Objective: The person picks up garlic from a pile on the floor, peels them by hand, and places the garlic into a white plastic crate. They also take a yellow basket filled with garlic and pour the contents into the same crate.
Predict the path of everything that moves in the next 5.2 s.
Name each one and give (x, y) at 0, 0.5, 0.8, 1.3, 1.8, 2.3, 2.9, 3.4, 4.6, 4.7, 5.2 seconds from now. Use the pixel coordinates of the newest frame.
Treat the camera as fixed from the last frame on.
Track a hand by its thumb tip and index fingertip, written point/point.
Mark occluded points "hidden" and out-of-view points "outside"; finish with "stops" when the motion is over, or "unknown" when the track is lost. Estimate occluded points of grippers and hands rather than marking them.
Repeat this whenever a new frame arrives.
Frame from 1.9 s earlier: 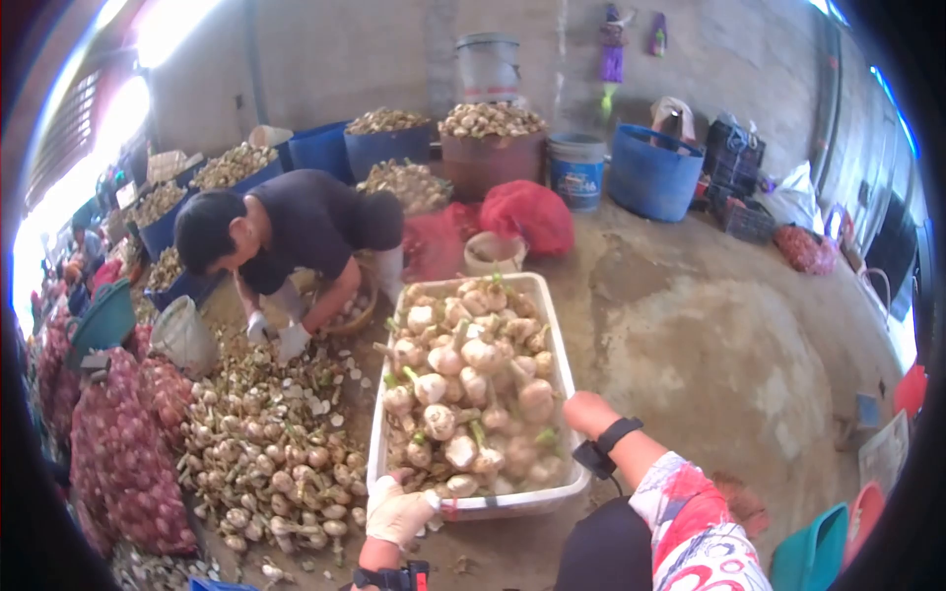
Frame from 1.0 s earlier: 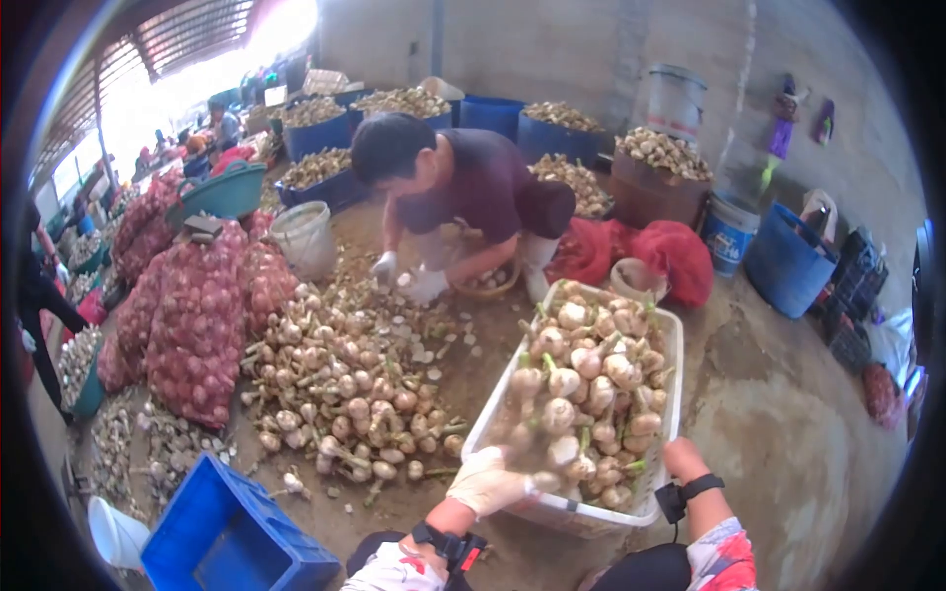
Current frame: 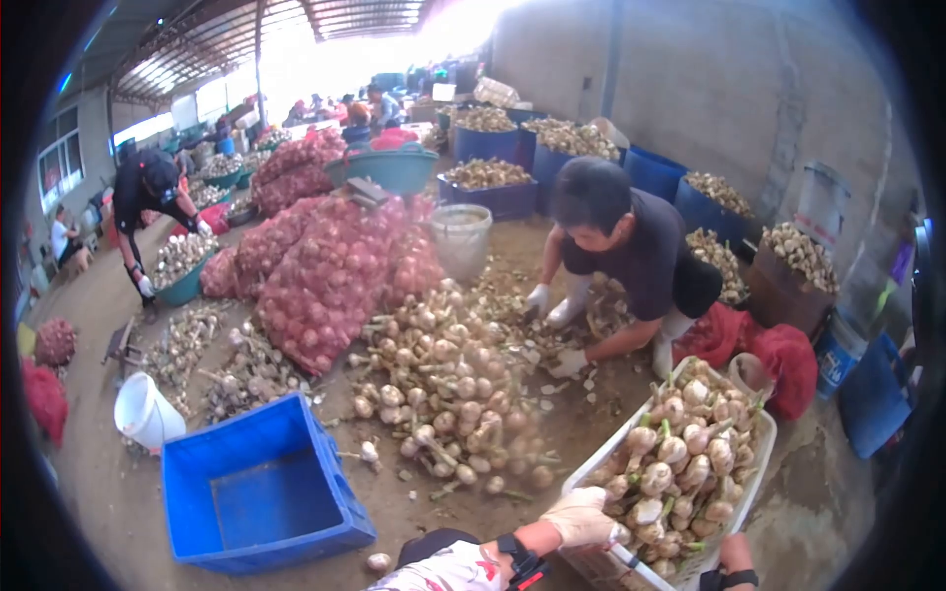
left hand: (616, 531)/(611, 513) (625, 532)/(607, 502) (625, 534)/(608, 501) (627, 535)/(607, 502) (628, 535)/(607, 506) (621, 534)/(602, 504) (622, 538)/(604, 508) (610, 510)/(600, 484) (597, 507)/(580, 488) stops
right hand: (725, 536)/(723, 542) (725, 537)/(722, 547) (725, 537)/(722, 548) (723, 538)/(721, 549) (722, 539)/(719, 550) (723, 538)/(720, 549) (724, 537)/(721, 549) (733, 533)/(739, 531) (723, 525)/(724, 526) (722, 523)/(724, 523) (711, 527)/(708, 524)

